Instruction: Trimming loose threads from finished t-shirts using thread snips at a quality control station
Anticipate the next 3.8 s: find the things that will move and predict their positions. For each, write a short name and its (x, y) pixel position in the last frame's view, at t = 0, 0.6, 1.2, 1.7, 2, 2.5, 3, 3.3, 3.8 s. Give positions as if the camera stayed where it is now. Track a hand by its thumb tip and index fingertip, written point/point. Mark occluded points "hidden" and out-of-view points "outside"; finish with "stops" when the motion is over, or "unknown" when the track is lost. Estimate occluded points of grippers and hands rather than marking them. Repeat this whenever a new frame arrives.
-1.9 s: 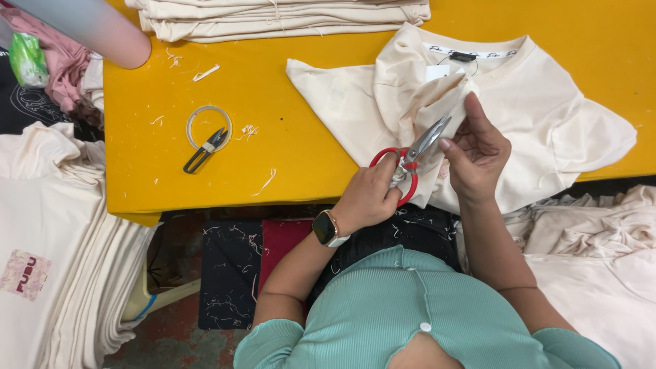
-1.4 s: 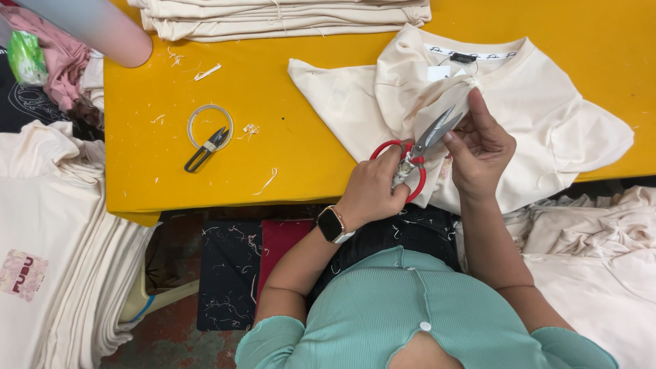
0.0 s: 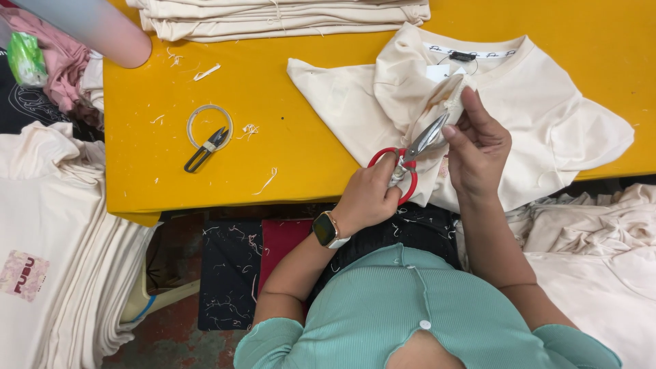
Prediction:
right hand: (445, 127)/(470, 92) (439, 131)/(476, 92) (448, 128)/(467, 101) (439, 131)/(470, 89) (437, 132)/(471, 94) (437, 131)/(468, 92) stops

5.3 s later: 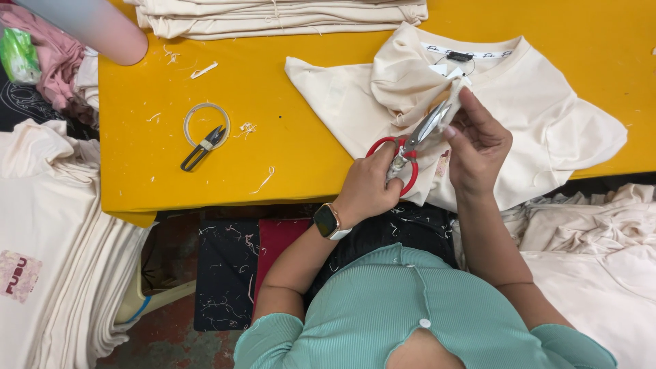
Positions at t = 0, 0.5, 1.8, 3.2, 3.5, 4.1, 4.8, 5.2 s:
red-handled scissors: (407, 150) (387, 153) (392, 116) (186, 95) (188, 112) stops
cream t-shirt with hang tags: (467, 117) (467, 117) (465, 117) (405, 126) (411, 129) (426, 120) (412, 126) (404, 128)
left hand: (393, 180)/(399, 155) (375, 179)/(377, 150) (409, 142)/(397, 118) (191, 101)/(178, 106) (467, 32)/(436, 44) (479, 39)/(472, 11) (408, 91)/(416, 110) (380, 141)/(375, 97)
right hand: (442, 128)/(468, 93) (435, 126)/(468, 84) (421, 147)/(449, 101) (576, 114)/(588, 129) (591, 120)/(585, 105) (578, 87)/(600, 65) (652, 113)/(624, 104) (457, 118)/(452, 88)

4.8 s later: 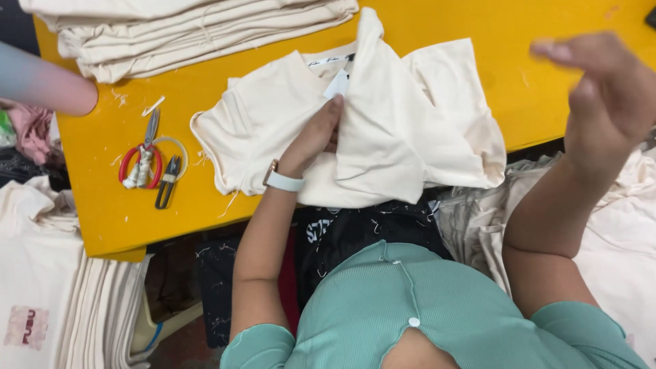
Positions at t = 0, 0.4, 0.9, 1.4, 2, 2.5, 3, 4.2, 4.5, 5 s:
red-handled scissors: (146, 152) (146, 152) (146, 152) (146, 152) (146, 152) (146, 152) (146, 152) (226, 149) (325, 155) (361, 124)
cream t-shirt with hang tags: (359, 128) (353, 132) (353, 132) (353, 129) (339, 129) (344, 138) (346, 137) (337, 136) (337, 135) (330, 139)
left hand: (345, 96)/(362, 111) (329, 150)/(315, 108) (371, 182)/(364, 165) (351, 149)/(355, 136) (299, 137)/(301, 100) (322, 165)/(337, 124) (323, 158)/(337, 142) (239, 174)/(221, 145) (331, 171)/(320, 154) (357, 139)/(352, 124)
right hand: (561, 89)/(538, 81) (405, 111)/(394, 81) (386, 184)/(395, 185) (465, 149)/(451, 142) (490, 114)/(472, 105) (508, 108)/(464, 106) (519, 123)/(444, 81) (378, 125)/(411, 96) (379, 134)/(387, 108) (363, 140)/(372, 113)

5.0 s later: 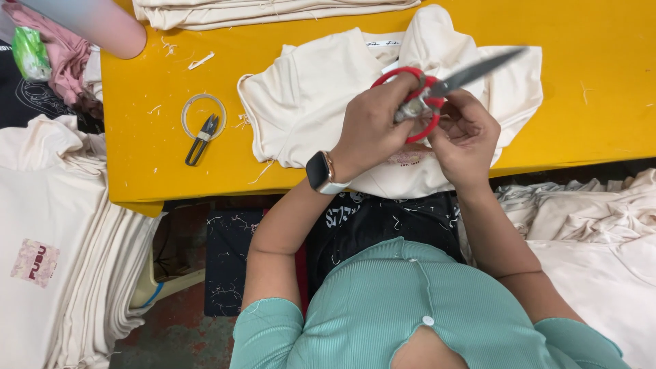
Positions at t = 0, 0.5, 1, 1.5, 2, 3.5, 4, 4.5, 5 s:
red-handled scissors: (428, 96) (419, 80) (407, 77) (415, 90) (418, 92) (423, 97) (369, 130) (365, 130) (375, 145)
left hand: (421, 111)/(421, 93) (416, 107)/(414, 84) (414, 101)/(407, 83) (412, 112)/(405, 91) (413, 113)/(406, 93) (414, 112)/(409, 95) (341, 148)/(359, 119) (344, 158)/(358, 125) (355, 169)/(367, 142)
right hand: (421, 116)/(438, 89) (420, 118)/(438, 84) (419, 119)/(433, 83) (418, 121)/(432, 85) (417, 123)/(428, 90) (421, 121)/(437, 82) (426, 124)/(445, 80) (422, 123)/(442, 78) (430, 118)/(460, 77)

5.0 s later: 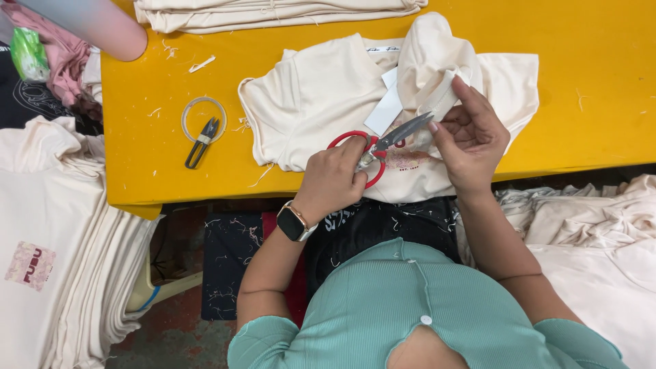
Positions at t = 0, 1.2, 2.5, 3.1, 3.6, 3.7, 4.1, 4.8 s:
red-handled scissors: (376, 149) (391, 151) (399, 149) (397, 154) (399, 158) (401, 156) (406, 152) (404, 151)
left hand: (355, 172)/(367, 145) (381, 177)/(382, 152) (387, 177)/(387, 148) (381, 181)/(388, 153) (383, 183)/(393, 160) (385, 182)/(393, 156) stops
right hand: (430, 122)/(460, 82) (433, 122)/(464, 76) (441, 125)/(470, 77) (435, 131)/(471, 88) (442, 127)/(470, 93) (439, 128)/(468, 92) (441, 126)/(465, 96) (438, 125)/(462, 92)

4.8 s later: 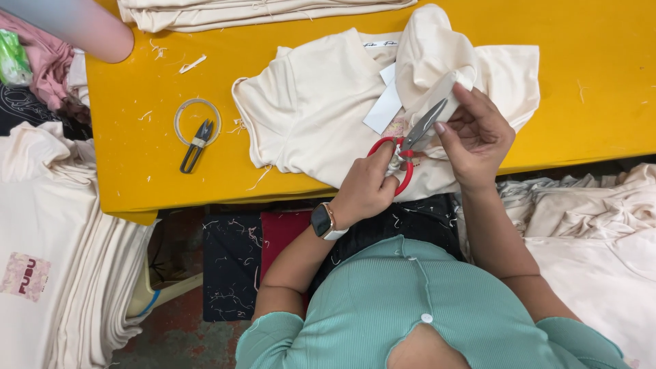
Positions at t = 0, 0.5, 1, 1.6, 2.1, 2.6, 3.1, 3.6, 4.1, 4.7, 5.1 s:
red-handled scissors: (404, 150) (405, 146) (403, 151) (404, 148) (407, 147) (403, 154) (408, 149) (407, 150) (413, 145) (417, 145) (413, 151)
left hand: (388, 178)/(397, 155) (392, 175)/(398, 148) (389, 181)/(395, 157) (390, 178)/(398, 154) (394, 177)/(398, 152) (388, 183)/(394, 163) (396, 179)/(399, 154) (393, 179)/(400, 157) (397, 177)/(406, 153) (403, 176)/(408, 149) (397, 180)/(403, 159)
right hand: (438, 122)/(462, 88) (434, 124)/(462, 85) (436, 123)/(461, 88) (434, 128)/(463, 87) (433, 126)/(464, 83) (444, 122)/(466, 92) (439, 122)/(475, 80) (442, 123)/(472, 87) (440, 127)/(471, 88) (440, 128)/(471, 87) (451, 122)/(472, 96)

